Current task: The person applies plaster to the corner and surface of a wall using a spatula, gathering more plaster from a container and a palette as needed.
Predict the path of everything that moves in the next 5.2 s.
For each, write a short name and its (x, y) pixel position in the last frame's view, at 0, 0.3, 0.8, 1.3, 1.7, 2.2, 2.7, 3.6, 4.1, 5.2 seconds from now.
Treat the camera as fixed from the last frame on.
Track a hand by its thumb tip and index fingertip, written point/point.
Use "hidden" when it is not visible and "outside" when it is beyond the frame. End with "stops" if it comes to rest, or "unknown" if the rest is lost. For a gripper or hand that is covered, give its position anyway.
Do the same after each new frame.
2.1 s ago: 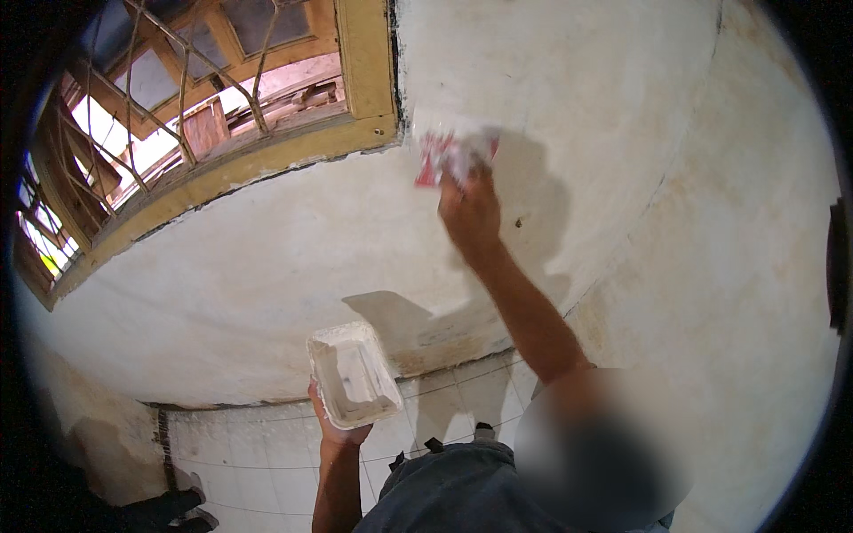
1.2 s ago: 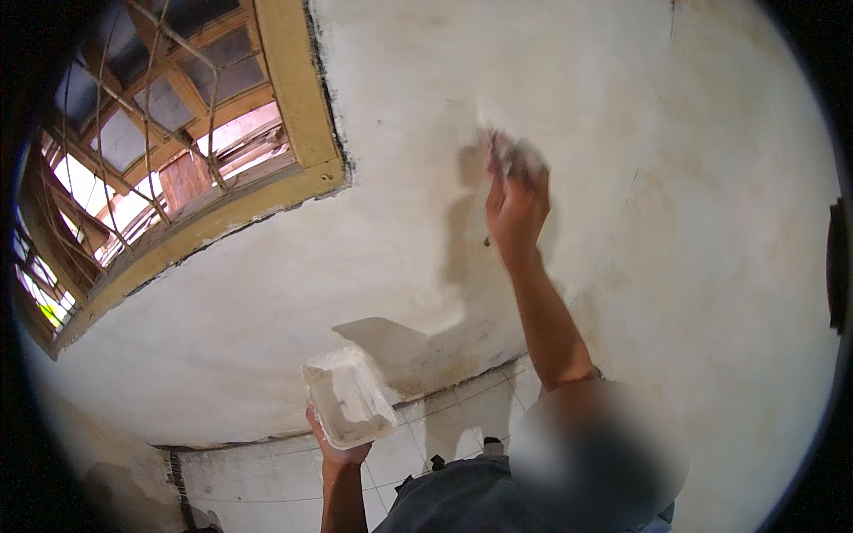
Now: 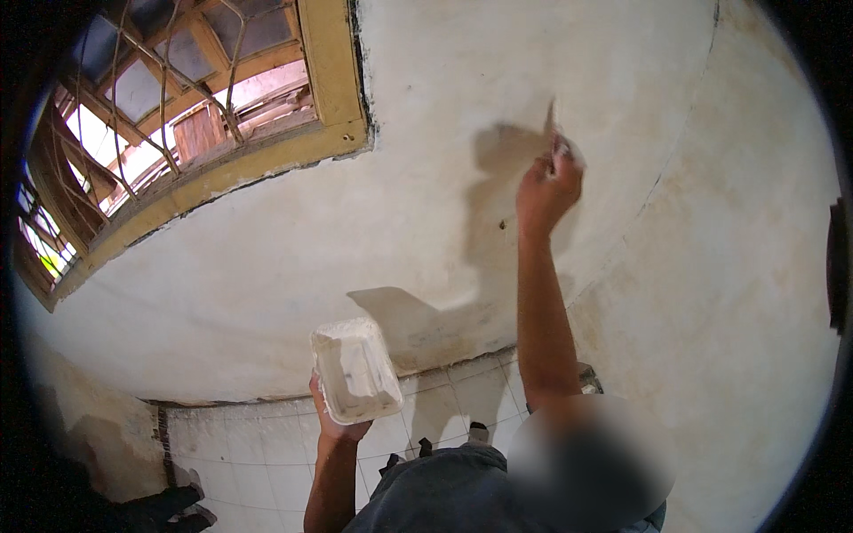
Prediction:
red plaster spatula: (553, 133) (395, 231) (443, 240) (435, 235) (401, 175) (428, 198) (487, 206) (405, 245) (518, 208) (414, 235)
white plastic plaster container: (356, 372) (345, 373) (336, 377) (340, 374) (337, 375) (358, 360) (361, 364) (317, 380) (322, 378) (316, 371)
left hand: (314, 369)/(347, 349) (302, 376)/(333, 355) (372, 398)/(329, 359) (357, 390)/(330, 355) (323, 387)/(324, 356) (333, 369)/(345, 338) (319, 363)/(352, 342) (314, 401)/(297, 360) (344, 402)/(303, 358) (318, 392)/(299, 354)
right hand: (544, 152)/(550, 131) (393, 262)/(388, 250) (447, 272)/(437, 258) (432, 262)/(421, 250) (419, 224)/(403, 205) (444, 246)/(430, 235) (486, 234)/(478, 220) (394, 281)/(393, 261) (502, 227)/(515, 213) (432, 267)/(415, 260)

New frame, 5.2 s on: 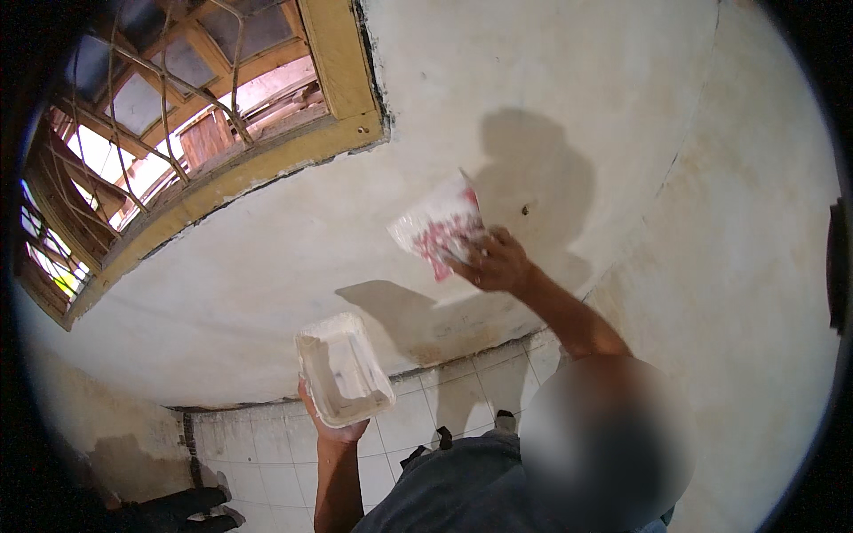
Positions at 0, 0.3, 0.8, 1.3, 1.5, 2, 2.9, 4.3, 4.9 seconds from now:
red plaster spatula: (439, 225) (444, 177) (453, 188) (473, 78) (446, 30) (557, 191) (485, 303) (462, 281) (432, 261)
white plastic plaster container: (344, 370) (360, 361) (368, 365) (359, 364) (363, 362) (348, 377) (382, 366) (406, 385) (396, 385)
left hand: (347, 392)/(325, 353) (333, 375)/(346, 344) (336, 377)/(350, 344) (333, 375)/(342, 343) (324, 367)/(346, 338) (320, 392)/(333, 359) (336, 370)/(370, 350) (369, 401)/(393, 373) (409, 402)/(375, 370)
right hand: (459, 258)/(440, 251) (470, 214)/(448, 204) (458, 228)/(451, 217) (493, 104)/(473, 89) (465, 73)/(441, 55) (555, 201)/(556, 198) (487, 326)/(483, 307) (466, 292)/(470, 275) (442, 284)/(445, 267)

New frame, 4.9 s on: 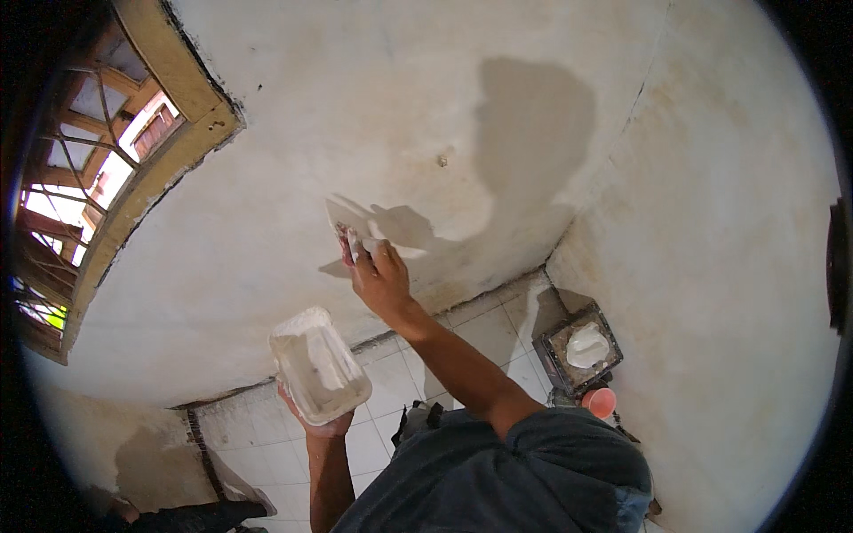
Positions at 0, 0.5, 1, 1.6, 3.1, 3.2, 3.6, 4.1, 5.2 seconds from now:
red plaster spatula: (346, 231) (425, 222) (448, 199) (540, 248) (487, 265) (487, 264) (486, 267) (511, 250) (484, 76)
white plastic plaster container: (320, 366) (323, 368) (350, 360) (406, 332) (465, 272) (465, 273) (470, 279) (445, 291) (413, 323)
left hand: (330, 384)/(302, 351) (293, 386)/(301, 352) (318, 369)/(337, 341) (370, 335)/(396, 312) (452, 268)/(469, 256) (453, 269)/(470, 257) (453, 277)/(473, 266) (407, 293)/(437, 273) (376, 331)/(410, 301)
right hand: (362, 254)/(361, 235) (421, 251)/(413, 235) (438, 205)/(450, 195) (549, 252)/(553, 246) (490, 267)/(500, 245) (490, 266)/(499, 245) (486, 262)/(483, 251) (528, 249)/(518, 239) (493, 116)/(479, 94)

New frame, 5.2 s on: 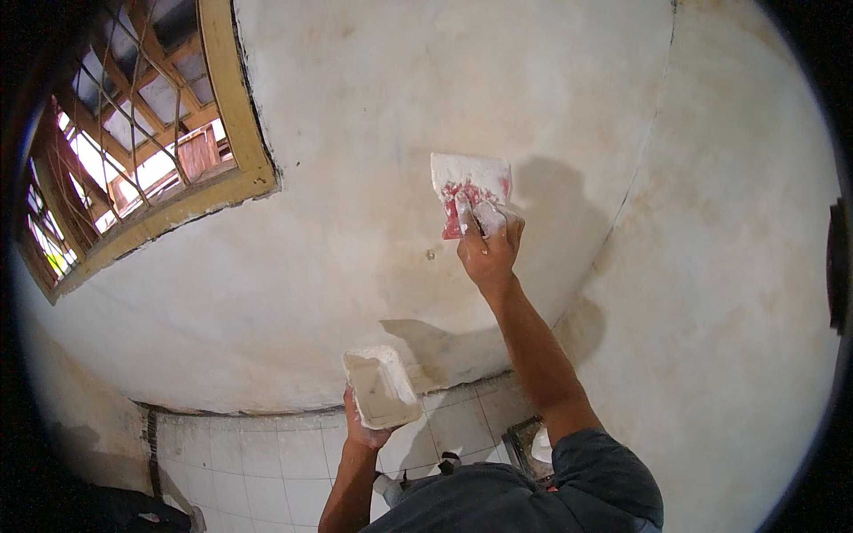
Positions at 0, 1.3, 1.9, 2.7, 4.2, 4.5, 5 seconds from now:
red plaster spatula: (469, 191) (504, 124) (452, 124) (524, 111) (503, 231) (554, 149) (299, 240)
white plastic plaster container: (381, 388) (358, 392) (297, 407) (304, 407) (291, 413) stops
left hand: (347, 386)/(382, 370) (318, 392)/(356, 376) (261, 410)/(296, 392) (266, 406)/(302, 389) (253, 415)/(287, 396) stops
right hand: (472, 224)/(462, 205) (494, 138)/(502, 121) (452, 150)/(451, 136) (499, 126)/(506, 117) (494, 235)/(497, 223) (551, 159)/(553, 166) (329, 262)/(318, 246)

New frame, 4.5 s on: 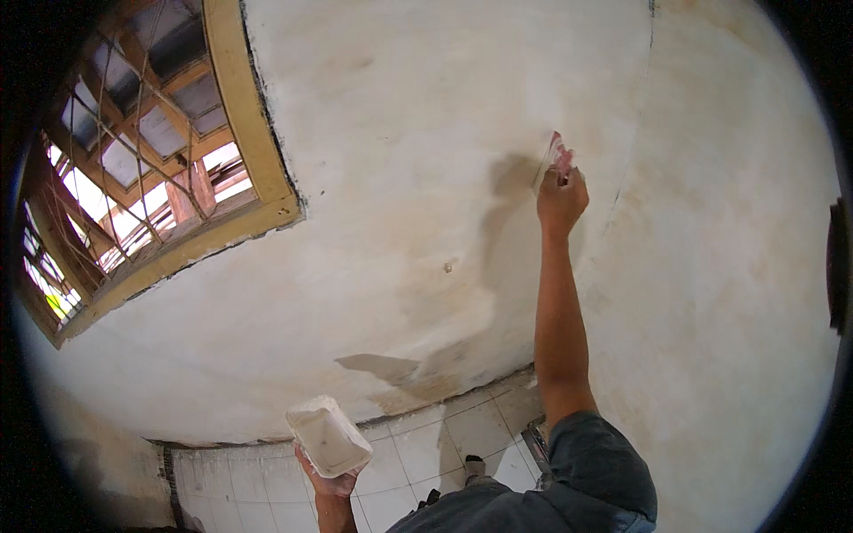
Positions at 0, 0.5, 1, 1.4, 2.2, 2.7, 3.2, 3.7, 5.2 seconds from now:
red plaster spatula: (554, 160) (327, 266) (482, 226) (579, 151) (404, 225) (511, 253) (521, 144) (409, 278) (443, 417)
white plastic plaster container: (328, 437) (324, 437) (338, 422) (350, 419) (303, 468) (331, 436) (319, 450) (307, 461) (374, 443)
left hand: (291, 444)/(320, 420) (286, 445)/(317, 422) (302, 425)/(334, 404) (317, 428)/(339, 404) (273, 475)/(295, 450) (294, 439)/(325, 418) (286, 455)/(315, 433) (274, 468)/(300, 445) (335, 437)/(369, 421)
right hand: (553, 169)/(555, 175) (359, 284)/(348, 270) (492, 249)/(488, 234) (582, 168)/(582, 166) (423, 241)/(415, 231) (516, 262)/(510, 250) (521, 161)/(526, 149) (417, 286)/(418, 283) (454, 439)/(451, 435)

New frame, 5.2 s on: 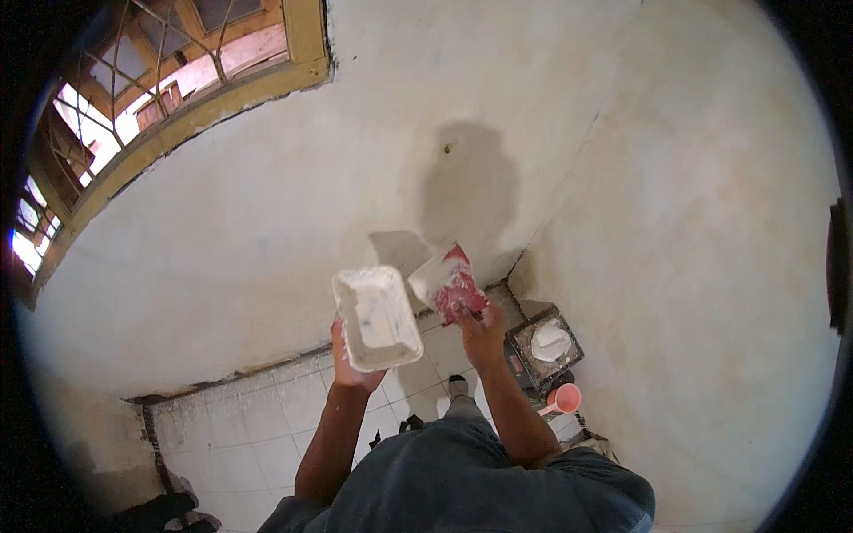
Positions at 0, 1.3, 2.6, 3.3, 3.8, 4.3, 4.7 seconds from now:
red plaster spatula: (448, 284) (494, 166) (471, 173) (471, 165) (472, 165) (474, 159) (472, 173)
white plastic plaster container: (377, 318) (434, 240) (446, 235) (443, 240) (440, 240) (453, 238) (456, 236)
left hand: (336, 314)/(371, 295) (388, 234)/(422, 216) (408, 222)/(440, 206) (403, 230)/(437, 211) (397, 236)/(437, 216) (415, 230)/(448, 212) (417, 226)/(449, 207)
right hand: (460, 307)/(455, 304) (501, 151)/(496, 139) (475, 156)/(461, 142) (475, 142)/(463, 130) (482, 144)/(465, 138) (475, 140)/(465, 126) (472, 154)/(463, 138)

